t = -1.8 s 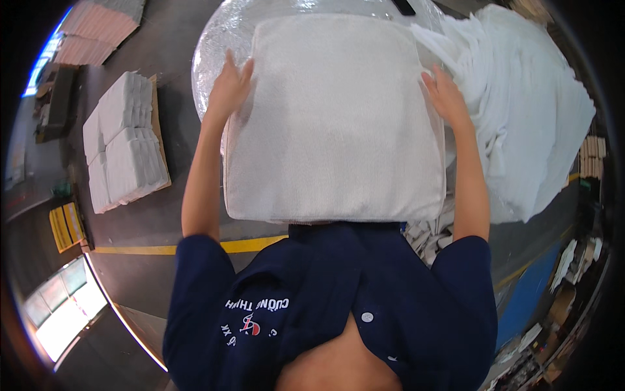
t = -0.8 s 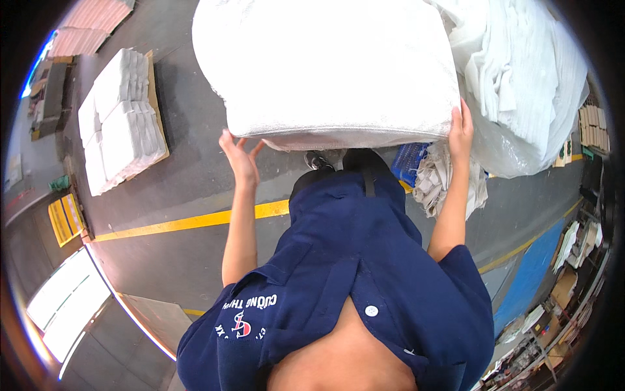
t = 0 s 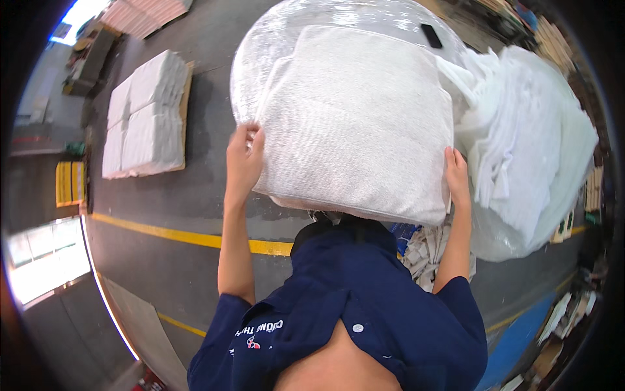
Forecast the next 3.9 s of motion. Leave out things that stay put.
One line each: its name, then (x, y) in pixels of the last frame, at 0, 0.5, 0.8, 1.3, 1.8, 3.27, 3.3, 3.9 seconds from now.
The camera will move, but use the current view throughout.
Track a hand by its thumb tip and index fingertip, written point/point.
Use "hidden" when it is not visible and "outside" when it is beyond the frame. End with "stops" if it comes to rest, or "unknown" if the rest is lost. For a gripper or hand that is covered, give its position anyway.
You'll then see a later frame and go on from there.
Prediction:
stack of light grey covered cushions: (353, 125) (365, 122) (361, 118) (363, 114) (258, 137) (94, 226) (91, 226) (81, 219)
left hand: (262, 131)/(260, 131) (299, 63)/(285, 64) (281, 62)/(287, 76) (260, 79)/(275, 87) unknown
right hand: (448, 147)/(448, 147) (444, 144)/(445, 149) (437, 138)/(442, 144) (446, 131)/(434, 131) (397, 82)/(368, 95) (101, 180)/(102, 185) (98, 180)/(100, 185) (88, 187)/(90, 189)

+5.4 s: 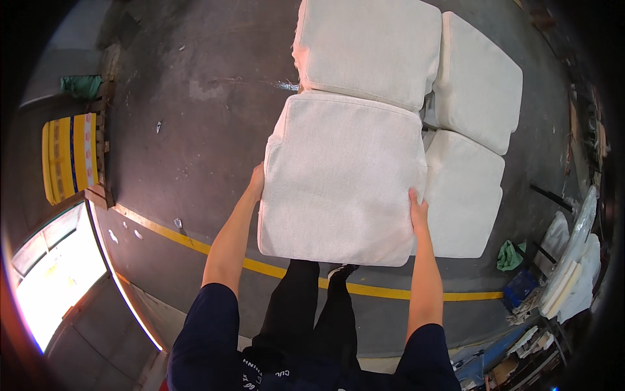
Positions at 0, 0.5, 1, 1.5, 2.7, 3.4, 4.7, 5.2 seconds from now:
stack of light grey covered cushions: (342, 178) (343, 176) (344, 172) (359, 170) stops
left hand: (267, 155)/(279, 159) (262, 143)/(253, 141) (300, 120)/(279, 123) (267, 109)/(252, 100) (348, 315)/(344, 311) (453, 335)/(449, 340) (537, 325)/(535, 324) (555, 323)/(555, 322)
right hand: (410, 186)/(414, 190) (414, 185)/(434, 182) (397, 133)/(412, 141) (427, 131)/(427, 129) (363, 337)/(363, 332) (377, 364)/(378, 363) (491, 335)/(490, 335) (563, 320)/(563, 318)

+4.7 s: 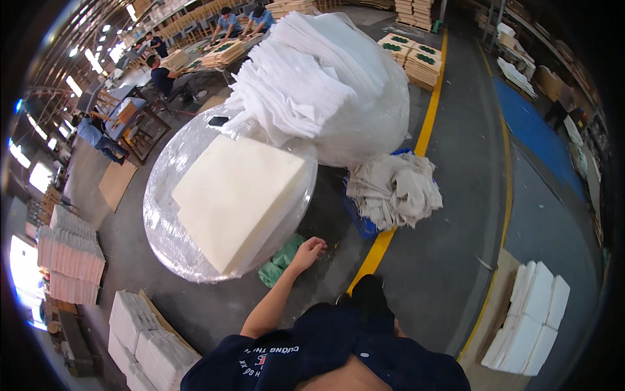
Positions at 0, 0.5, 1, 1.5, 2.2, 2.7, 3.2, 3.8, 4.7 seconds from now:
white batting sheet: (327, 44) (327, 44) (315, 53) (336, 37) (470, 136) (460, 217) (363, 229) (377, 187) (404, 233)
left hand: (323, 241)/(326, 242) (340, 142)/(343, 141) (321, 68)/(324, 65) (325, 34)/(322, 29) (463, 153)/(468, 121) (451, 221)/(454, 203) (344, 212)/(345, 213) (389, 260)/(388, 245) (313, 260)/(312, 258)
right hand: (384, 317)/(382, 320) (369, 78)/(369, 78) (298, 20)/(304, 18) (359, 18)/(360, 20) (522, 146)/(519, 143) (456, 161)/(453, 160) (392, 178)/(386, 177) (386, 202)/(379, 194) (465, 205)/(460, 203)

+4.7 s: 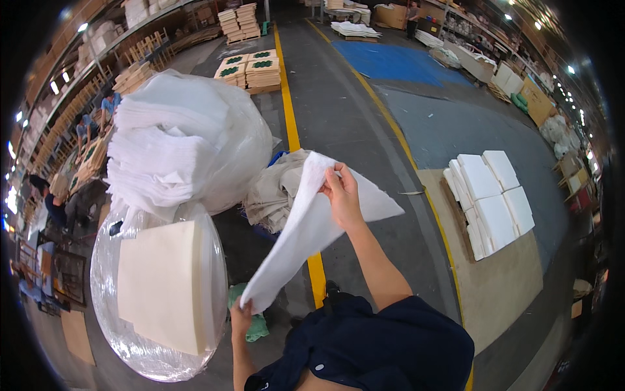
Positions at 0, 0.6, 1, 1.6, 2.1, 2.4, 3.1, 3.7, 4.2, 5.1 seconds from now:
white batting sheet: (308, 225) (228, 250) (206, 278) (240, 257) (202, 284) (142, 300) (163, 284) (166, 288) (157, 283) (154, 281)
left hand: (250, 298)/(249, 296) (194, 344)/(192, 340) (163, 372)/(156, 375) (162, 365)/(153, 364) outside outside (177, 347)/(180, 353) (199, 329)/(205, 350) (161, 327)/(165, 326) (183, 341)/(188, 349)
right hand: (329, 169)/(324, 171) (281, 149)/(277, 148) (223, 203)/(210, 170) (266, 189)/(262, 182) (212, 185)/(201, 180) (133, 197)/(129, 196) (170, 216)/(169, 204) (187, 216)/(197, 224) (155, 215)/(159, 214) (167, 221)/(165, 212)

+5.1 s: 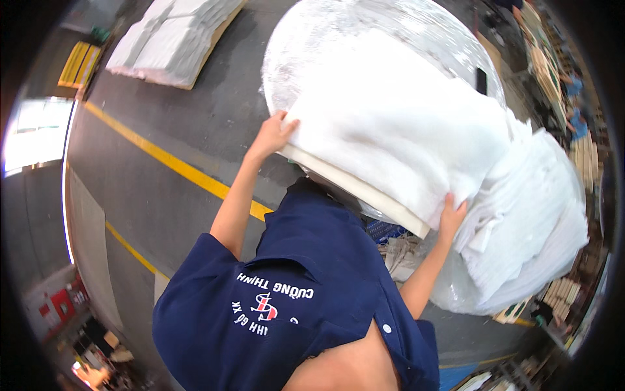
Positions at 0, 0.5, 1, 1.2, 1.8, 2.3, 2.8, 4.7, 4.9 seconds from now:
white batting sheet: (395, 127) (401, 142) (398, 137) (399, 138) (401, 134) (409, 138) (411, 153) (412, 147) (439, 157)
cream foam pad: (356, 188) (356, 188) (355, 83) (355, 86) (353, 84) (348, 93) (358, 106) stops
left hand: (301, 121)/(290, 113) (294, 127)/(288, 122) (291, 140)/(283, 139) (288, 139)/(282, 144) (291, 137)/(286, 150) (301, 144)/(298, 156) (297, 145)/(289, 152) (294, 151)/(287, 161) (302, 150)/(294, 162)
right hand: (449, 191)/(461, 189) (430, 188)/(439, 191) (432, 188)/(441, 186) (433, 186)/(442, 185) (434, 183)/(444, 187) (442, 184)/(456, 187) (434, 200)/(448, 210) (442, 190)/(456, 204) (440, 199)/(452, 207)

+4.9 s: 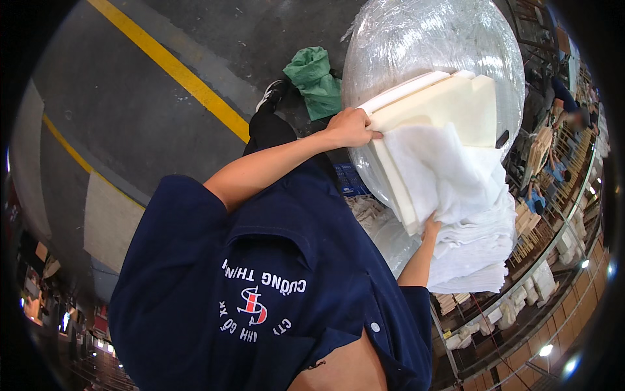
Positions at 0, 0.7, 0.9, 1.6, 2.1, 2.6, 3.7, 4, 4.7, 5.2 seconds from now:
white batting sheet: (444, 171) (443, 163) (446, 163) (453, 155) (495, 125) (571, 123) (430, 145) (422, 131) (423, 125) (422, 134)
cream foam pad: (435, 112) (430, 105) (435, 103) (428, 144) (428, 144) (428, 144) (428, 144) (428, 144) (431, 130) (430, 139)
left hand: (380, 137)/(361, 137) (356, 123)/(343, 122) (360, 122)/(346, 124) (411, 133)/(414, 117) (530, 76)/(522, 73) unknown
right hand: (433, 207)/(435, 213) (436, 203)/(438, 209) (440, 201)/(442, 204) (442, 213)/(442, 212) (511, 187)/(505, 182) (573, 251)/(574, 241) (474, 187)/(474, 186) (483, 161)/(474, 157) (482, 156)/(481, 161) (487, 143)/(484, 153)

